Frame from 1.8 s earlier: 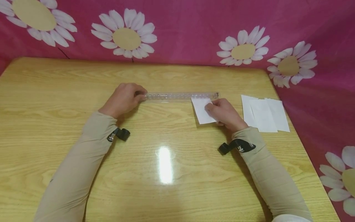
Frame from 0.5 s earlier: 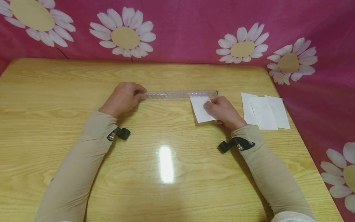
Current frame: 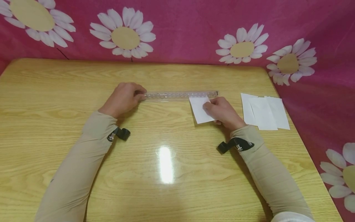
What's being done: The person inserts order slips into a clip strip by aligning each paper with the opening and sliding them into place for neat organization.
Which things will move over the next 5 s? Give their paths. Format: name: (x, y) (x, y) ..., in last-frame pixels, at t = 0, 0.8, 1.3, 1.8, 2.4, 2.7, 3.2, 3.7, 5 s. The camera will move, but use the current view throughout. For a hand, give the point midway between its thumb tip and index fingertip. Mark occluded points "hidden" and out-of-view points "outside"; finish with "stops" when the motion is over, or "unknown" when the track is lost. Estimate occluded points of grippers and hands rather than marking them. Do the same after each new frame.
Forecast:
white paper order slip: (202, 110) (200, 110) (199, 109) (198, 109) (197, 109) (196, 109) (195, 109) (194, 109) (193, 110)
right hand: (206, 110) (205, 110) (205, 110) (203, 110) (203, 110) (202, 110) (200, 110) stops

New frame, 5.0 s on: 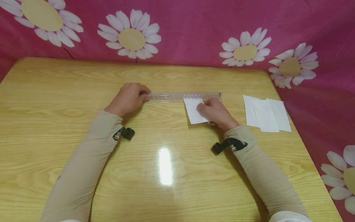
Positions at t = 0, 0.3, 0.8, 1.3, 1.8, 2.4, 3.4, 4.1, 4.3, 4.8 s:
white paper order slip: (196, 110) (195, 110) (194, 111) (193, 110) (193, 111) (192, 110) (190, 110) stops
right hand: (201, 111) (201, 111) (200, 112) (198, 111) (198, 111) (197, 111) (195, 111) stops

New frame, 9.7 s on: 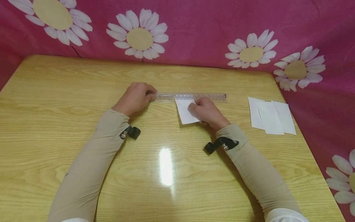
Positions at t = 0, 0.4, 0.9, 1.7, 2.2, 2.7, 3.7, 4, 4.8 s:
white paper order slip: (187, 110) (185, 111) (185, 111) (183, 110) (183, 110) (182, 110) (180, 110) stops

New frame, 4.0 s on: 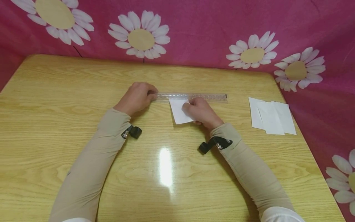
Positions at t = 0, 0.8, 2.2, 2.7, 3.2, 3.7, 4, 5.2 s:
white paper order slip: (180, 110) (179, 111) (177, 111) (176, 110) (175, 110) stops

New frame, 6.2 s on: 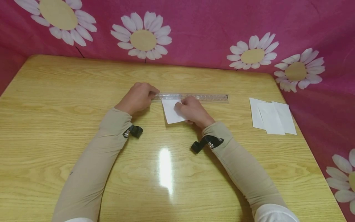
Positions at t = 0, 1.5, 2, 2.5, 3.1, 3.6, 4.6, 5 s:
white paper order slip: (172, 110) (170, 110) (169, 110) (168, 111) (166, 110) stops
right hand: (182, 110) (179, 110) (179, 110) (175, 110) stops

